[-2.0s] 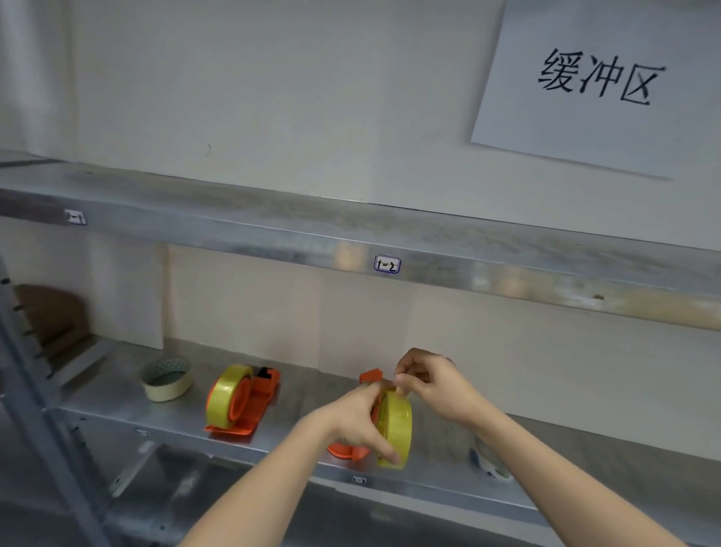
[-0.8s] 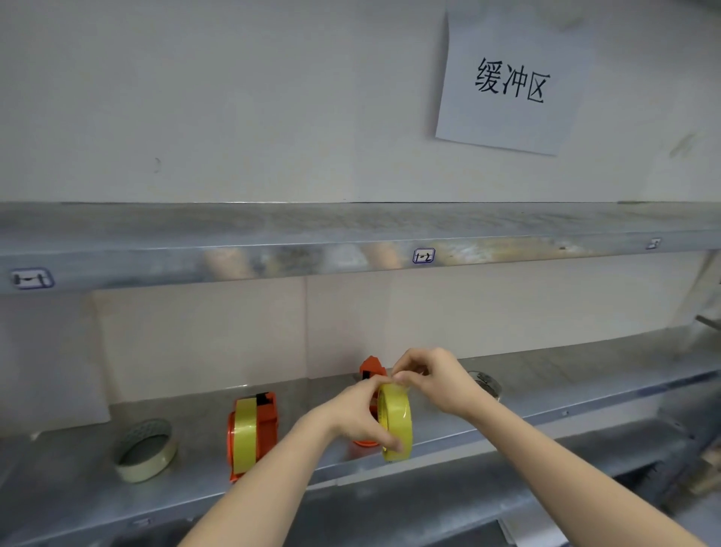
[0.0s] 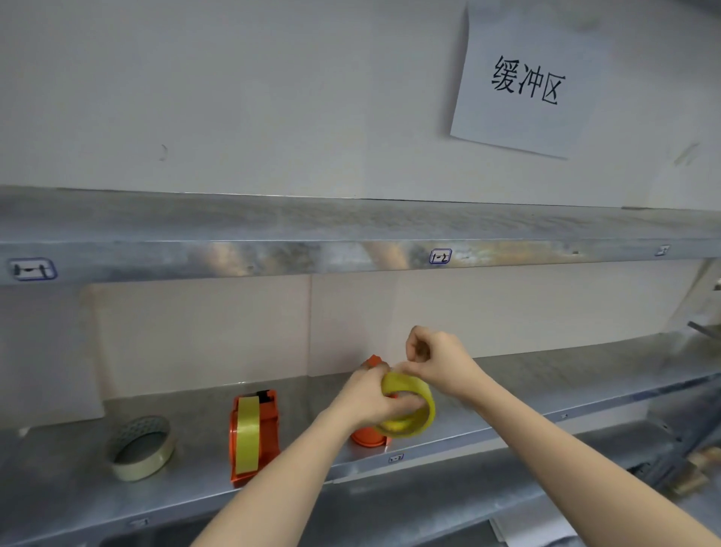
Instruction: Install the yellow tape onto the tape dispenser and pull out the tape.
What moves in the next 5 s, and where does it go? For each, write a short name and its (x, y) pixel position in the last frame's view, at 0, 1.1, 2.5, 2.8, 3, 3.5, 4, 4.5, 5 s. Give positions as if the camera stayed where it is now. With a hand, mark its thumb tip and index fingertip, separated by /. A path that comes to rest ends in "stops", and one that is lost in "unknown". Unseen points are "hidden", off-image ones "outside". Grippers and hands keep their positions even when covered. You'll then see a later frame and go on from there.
yellow tape roll: (406, 405) (407, 422) (399, 400) (391, 379) (391, 384) (368, 401) (363, 405) (381, 406) (387, 400)
orange tape dispenser: (370, 433) (370, 433) (377, 397) (377, 367) (381, 384) (364, 394) (351, 401) (376, 396) (386, 387)
left hand: (425, 402)/(398, 389) (368, 456)/(359, 391) (365, 417)/(360, 366) (363, 366)/(359, 346) (359, 369)/(363, 354) (375, 415)/(351, 351) (377, 428)/(350, 359) (391, 436)/(369, 364) (394, 429)/(371, 360)
right hand: (398, 368)/(412, 360) (409, 387)/(411, 368) (391, 355)/(398, 353) (376, 338)/(383, 337) (372, 343)/(379, 341) (357, 357)/(362, 354) (350, 359)/(353, 357) (368, 370)/(380, 369) (373, 361)/(384, 362)

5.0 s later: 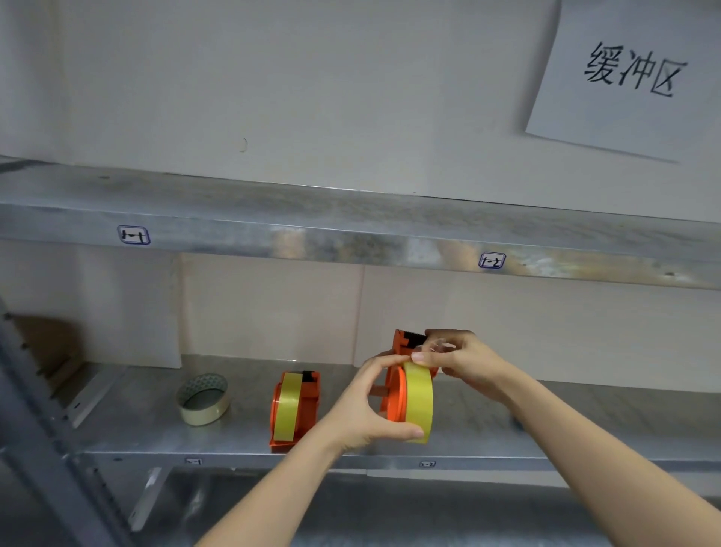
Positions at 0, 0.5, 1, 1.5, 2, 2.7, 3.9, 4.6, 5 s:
yellow tape roll: (418, 400) (423, 408) (430, 410) (435, 414) (438, 415) (435, 420) (435, 443) (466, 462) (468, 462)
orange tape dispenser: (401, 381) (410, 379) (426, 376) (432, 376) (435, 380) (443, 386) (452, 405) (483, 420) (488, 419)
left hand: (421, 431)/(408, 359) (431, 428)/(408, 348) (435, 413)/(419, 353) (437, 415)/(431, 364) (448, 454)/(452, 378) (442, 456)/(447, 373) (433, 485)/(451, 389) (474, 510)/(482, 409) (473, 509)/(487, 410)
right hand: (409, 360)/(421, 363) (419, 356)/(433, 356) (431, 344)/(445, 348) (432, 339)/(449, 342) (433, 339)/(453, 341) (436, 337)/(453, 340) (451, 349)/(470, 352) (480, 359)/(494, 346) (484, 362)/(495, 359)

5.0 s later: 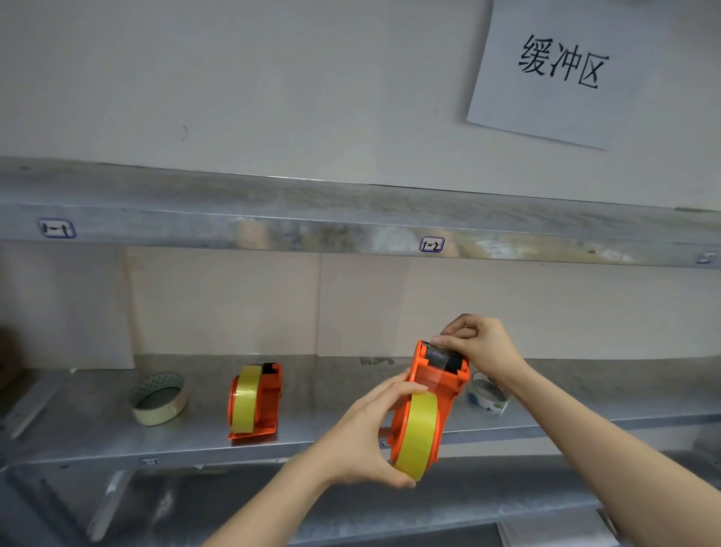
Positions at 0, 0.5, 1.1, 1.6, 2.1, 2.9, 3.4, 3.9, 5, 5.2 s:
yellow tape roll: (417, 435) (424, 436) (434, 446) (428, 446) (422, 441) (414, 433) (411, 431) (419, 430) (401, 423) (402, 427)
orange tape dispenser: (434, 395) (441, 396) (451, 407) (444, 408) (439, 401) (431, 397) (429, 398) (439, 400) (428, 403) (428, 401)
left hand: (419, 478)/(431, 385) (425, 481)/(440, 388) (434, 492)/(444, 397) (427, 493)/(433, 393) (418, 487)/(429, 391) (415, 476)/(419, 379) (409, 472)/(418, 374) (415, 474)/(427, 373) (389, 468)/(413, 362) (389, 470)/(412, 365)
right hand: (432, 342)/(444, 338) (434, 336)/(447, 338) (444, 341)/(468, 332) (431, 348)/(449, 338) (433, 331)/(433, 332) (427, 340)/(423, 340) (425, 342)/(418, 337) (435, 346)/(430, 340) (429, 343)/(421, 340) (425, 344)/(418, 338)

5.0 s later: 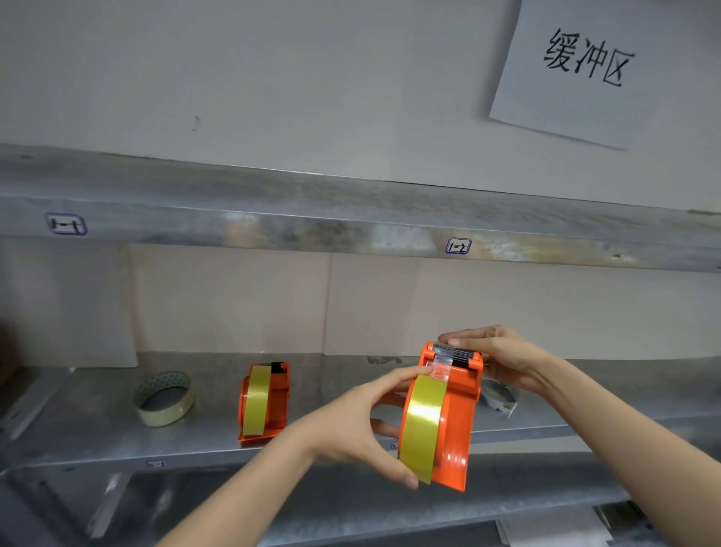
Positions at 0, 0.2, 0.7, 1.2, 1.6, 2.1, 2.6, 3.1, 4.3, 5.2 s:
yellow tape roll: (422, 429) (424, 433) (424, 421) (419, 436) (404, 422) (404, 424) (403, 411) (407, 401) (407, 435) (400, 454)
orange tape dispenser: (451, 408) (450, 406) (451, 394) (449, 394) (432, 388) (430, 393) (430, 383) (440, 386) (434, 405) (427, 426)
left hand: (415, 477)/(437, 368) (415, 479)/(436, 370) (415, 466)/(434, 359) (415, 474)/(422, 381) (408, 462)/(412, 367) (407, 458)/(410, 369) (404, 450)/(412, 360) (405, 445)/(426, 351) (399, 473)/(414, 383) (390, 450)/(396, 372)
right hand: (448, 346)/(438, 342) (443, 347)/(435, 340) (446, 337)/(437, 333) (431, 339)/(417, 332) (417, 321)/(415, 327) (405, 339)/(409, 337) (417, 324)/(420, 328) (436, 327)/(438, 328) (430, 351)/(432, 350) (418, 364)/(409, 348)

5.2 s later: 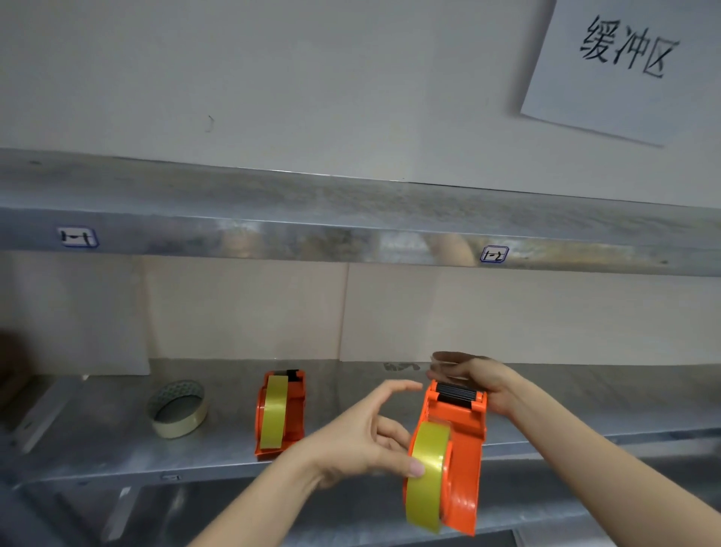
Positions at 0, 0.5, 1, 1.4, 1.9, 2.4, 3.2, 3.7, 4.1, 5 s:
yellow tape roll: (428, 475) (409, 460) (408, 433) (418, 422) (429, 440) (429, 448) (448, 423) (455, 432) (454, 443) (449, 454)
orange tape dispenser: (456, 445) (437, 439) (432, 411) (431, 385) (440, 393) (442, 410) (473, 393) (473, 395) (476, 411) (473, 423)
left hand: (421, 476)/(424, 388) (407, 457)/(395, 403) (407, 431)/(389, 391) (417, 423)/(396, 390) (431, 445)/(412, 413) (428, 451)/(407, 420) (441, 436)/(425, 401) (454, 449)/(461, 407) (451, 453)/(471, 415) (464, 476)/(456, 384)
right hand: (442, 376)/(432, 359) (481, 361)/(468, 368) (466, 384)/(451, 377) (439, 370)/(436, 405) (434, 384)/(441, 408) (427, 393)/(431, 396) (484, 336)/(488, 342) (475, 337)/(480, 340) (472, 350)/(477, 355) (463, 357)/(470, 362)

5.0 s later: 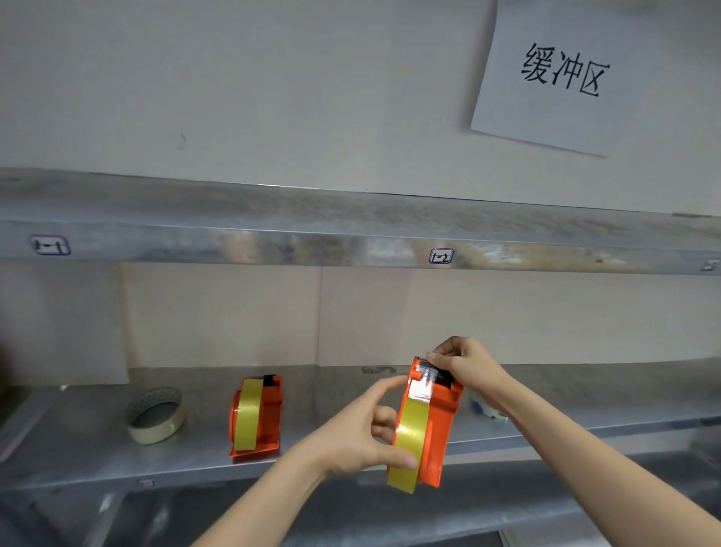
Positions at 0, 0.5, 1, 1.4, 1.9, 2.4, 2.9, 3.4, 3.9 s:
yellow tape roll: (409, 444) (406, 454) (412, 460) (407, 457) (412, 468) (413, 476) (399, 472) (393, 478) (392, 481)
orange tape dispenser: (431, 415) (430, 426) (437, 433) (436, 431) (437, 438) (438, 439) (426, 435) (421, 439) (421, 442)
left hand: (418, 462)/(415, 378) (416, 468)/(416, 396) (419, 485)/(418, 405) (405, 492)/(413, 408) (422, 457)/(412, 413) (416, 495)/(403, 385) (400, 493)/(392, 384) (395, 514)/(410, 381) (389, 528)/(393, 389)
right hand: (425, 355)/(432, 358) (426, 363)/(433, 368) (437, 367)/(440, 371) (443, 370)/(437, 375) (441, 369)/(434, 373) (435, 372)/(432, 380) (424, 363)/(421, 373) (425, 366)/(422, 372) (430, 399)/(415, 399)

